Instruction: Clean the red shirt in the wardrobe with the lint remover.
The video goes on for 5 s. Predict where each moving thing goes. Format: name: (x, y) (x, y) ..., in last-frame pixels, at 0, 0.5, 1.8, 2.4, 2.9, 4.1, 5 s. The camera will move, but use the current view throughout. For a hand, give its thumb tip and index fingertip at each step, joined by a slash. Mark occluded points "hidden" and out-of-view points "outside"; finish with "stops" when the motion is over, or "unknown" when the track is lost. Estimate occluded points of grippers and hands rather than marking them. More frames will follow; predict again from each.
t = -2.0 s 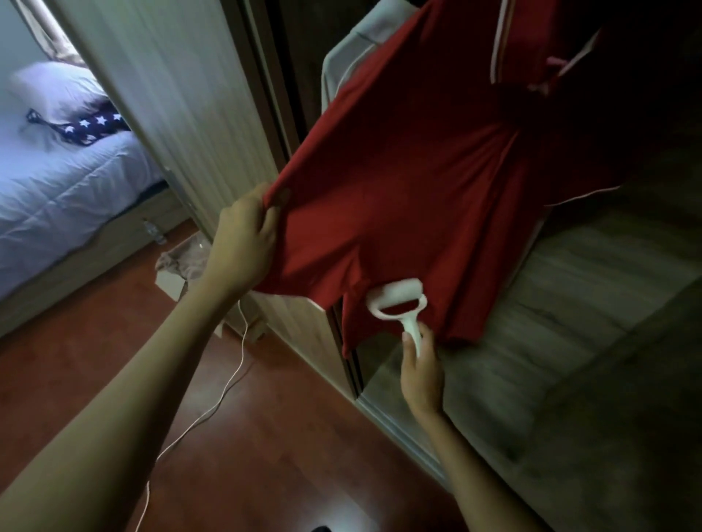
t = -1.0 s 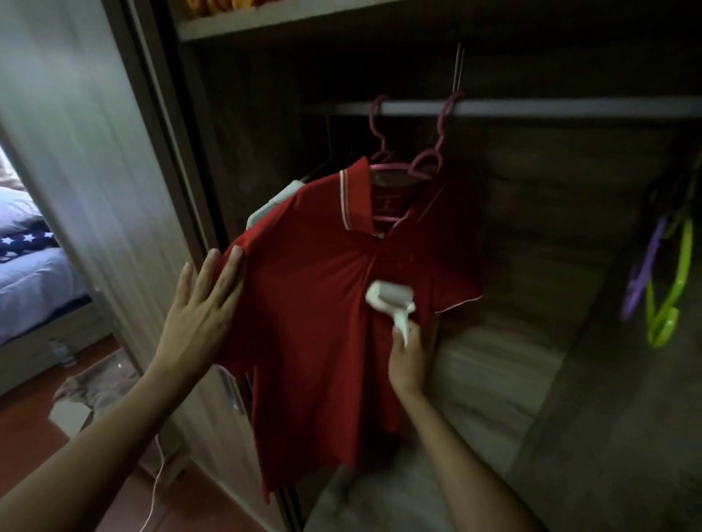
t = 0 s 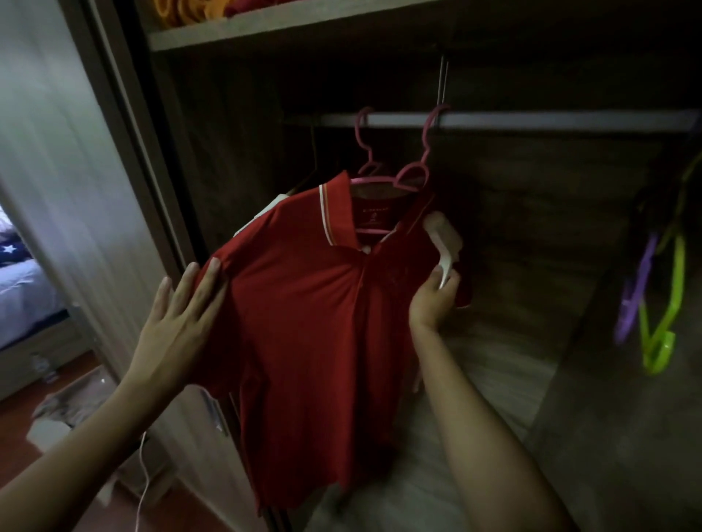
white lint roller: (444, 241) (445, 287) (398, 312) (384, 372) (376, 336) (320, 317) (321, 362)
red polo shirt with white trim: (318, 324) (322, 319) (334, 300) (336, 293) (336, 296) (363, 304) (343, 310)
left hand: (183, 386)/(215, 287) (187, 386)/(219, 287) (204, 391)/(231, 288) (209, 375)/(232, 284) (217, 379)/(237, 286) (242, 384)/(248, 300) (249, 408)/(246, 309)
right hand: (442, 271)/(443, 268) (439, 310)/(444, 308) (399, 347)/(409, 336) (387, 401)/(395, 389) (380, 379)/(393, 365) (332, 359)/(345, 339) (332, 394)/(342, 374)

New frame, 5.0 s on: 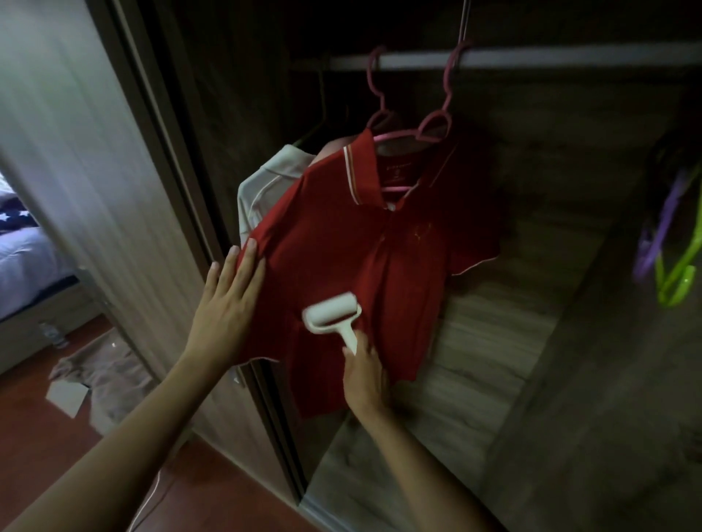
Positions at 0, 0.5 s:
white lint roller: (333, 316) (375, 336)
red polo shirt with white trim: (356, 263) (366, 286)
left hand: (268, 357)/(260, 262) (275, 341)/(281, 274)
right hand: (345, 345)/(353, 328) (385, 375)/(398, 357)

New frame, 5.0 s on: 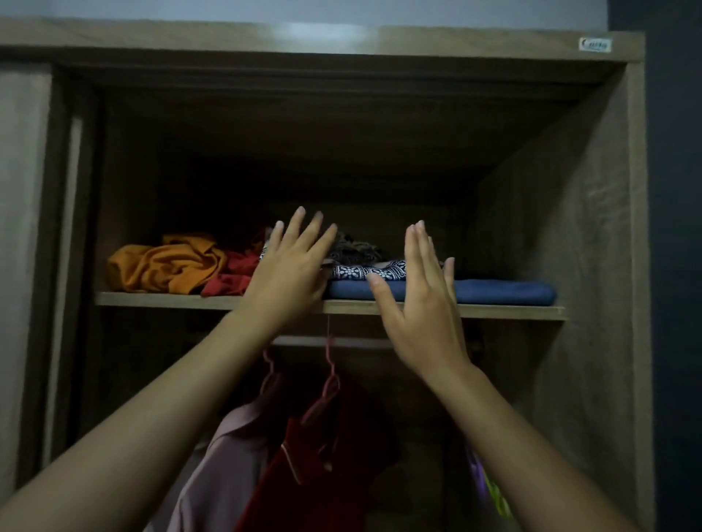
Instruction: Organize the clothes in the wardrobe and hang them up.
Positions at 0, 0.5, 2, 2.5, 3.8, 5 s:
red collared shirt with yellow trim: (234, 274) (234, 274) (234, 274) (227, 272) outside outside
black and white patterned folded clothes: (356, 261) (346, 258) (405, 266) (432, 266) stops
left hand: (328, 267)/(334, 219) (313, 277)/(320, 251) (377, 272)/(375, 278) (214, 254)/(208, 235) (221, 431)/(242, 424) (280, 524)/(304, 509)
right hand: (372, 272)/(412, 224) (403, 273)/(384, 240) (443, 260)/(444, 274) (230, 268)/(248, 217) (202, 484)/(226, 474) (390, 516)/(381, 514)

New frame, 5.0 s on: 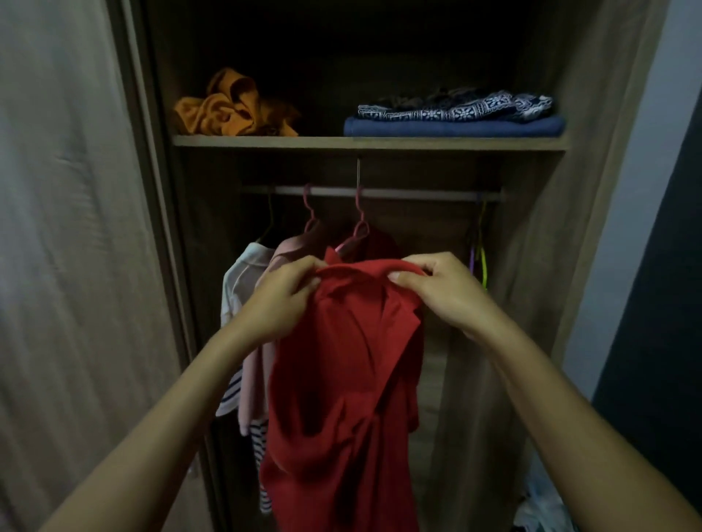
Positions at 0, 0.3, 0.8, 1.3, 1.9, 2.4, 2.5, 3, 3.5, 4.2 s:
red collared shirt with yellow trim: (346, 389) (333, 402) (288, 387) (303, 387) (303, 360) (311, 316) (315, 315) (316, 318) (294, 336) (267, 368)
purple plastic hanger: (472, 260) (472, 260) (472, 260) (472, 260) (472, 260) (454, 264) (451, 265) (435, 268) (406, 285) (350, 289)
left hand: (318, 277)/(333, 272) (346, 265)/(352, 256) (319, 276)/(310, 258) (253, 285)/(260, 277) (307, 231)/(304, 232) (319, 236)/(320, 235) (319, 238)/(319, 237) (310, 242)/(311, 240) (304, 245)/(301, 245) (278, 260)/(271, 262)
right hand: (388, 275)/(383, 276) (365, 270)/(368, 264) (329, 272)/(330, 265) (389, 285)/(384, 275) (391, 259)/(413, 277) (443, 266)/(461, 250) (437, 264)/(458, 245) (446, 222)/(441, 215) (391, 238)/(399, 241) (361, 233)/(370, 268)

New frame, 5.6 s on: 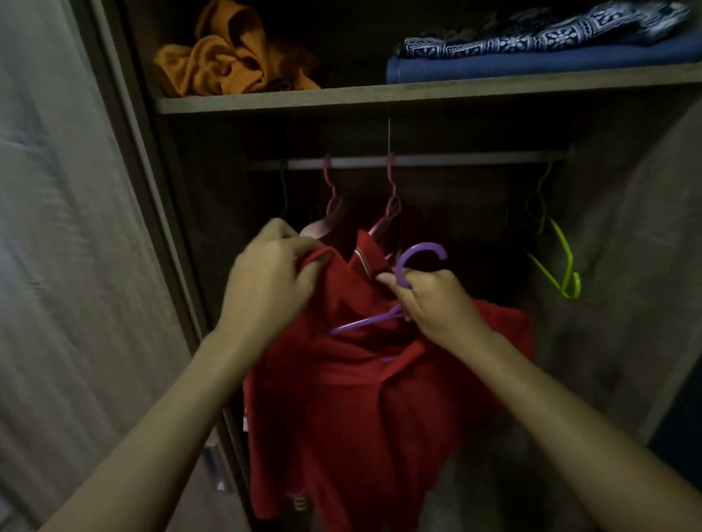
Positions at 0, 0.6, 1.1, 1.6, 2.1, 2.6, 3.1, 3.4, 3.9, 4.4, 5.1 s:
red collared shirt with yellow trim: (373, 400) (409, 402) (369, 396) (352, 396) (391, 396) (451, 348) (429, 326) (433, 348) (432, 338) (424, 299) (424, 299)
purple plastic hanger: (393, 310) (411, 293) (410, 280) (380, 284) (440, 247) (452, 152) (440, 156) stops
orange T-shirt: (233, 57) (233, 57) (233, 57) (233, 57) (233, 57) (233, 57) (233, 57) (233, 57) (233, 57) (270, 65) (263, 80)
left hand: (321, 252)/(324, 243) (357, 281)/(349, 293) (332, 299)/(313, 312) (304, 305)/(301, 308) (382, 306)/(390, 293) (377, 278)/(360, 239) (384, 298)/(371, 256) (375, 323)/(381, 270) (370, 339)/(371, 290) (252, 27)/outside (253, 44)/(246, 67)
right hand: (377, 278)/(391, 289) (392, 255)/(401, 272) (437, 280)/(428, 283) (479, 256)/(462, 258) (371, 293)/(365, 305) (425, 227)/(419, 235) (424, 223)/(422, 233) (441, 321)/(438, 285) (449, 365)/(448, 340) (328, 82)/(341, 18) (291, 96)/(287, 60)

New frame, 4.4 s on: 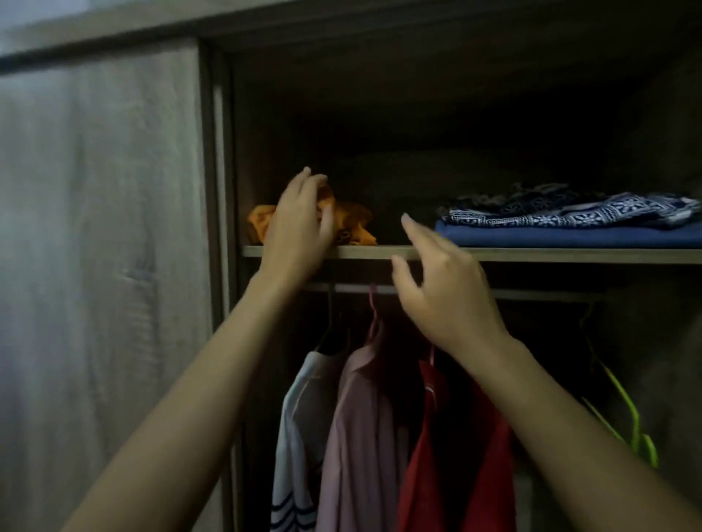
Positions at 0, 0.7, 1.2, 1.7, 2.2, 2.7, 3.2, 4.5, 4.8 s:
orange T-shirt: (338, 223) (332, 235) (351, 435) outside outside (340, 523) outside outside (389, 528)
left hand: (332, 205)/(319, 171) (336, 223)/(324, 233) (276, 288)/(274, 318) (285, 315)/(303, 318) (356, 335)/(357, 362) (322, 340)/(331, 347) (344, 360)/(337, 389) (397, 356)/(408, 363) (418, 370)/(433, 375)
right hand: (394, 254)/(406, 208) (355, 251)/(355, 225) (409, 424)/(403, 396) (448, 426)/(430, 436) (342, 489)/(352, 467) (392, 470)/(380, 463) (475, 413)/(461, 411) (523, 410)/(526, 415) (560, 392)/(583, 375)

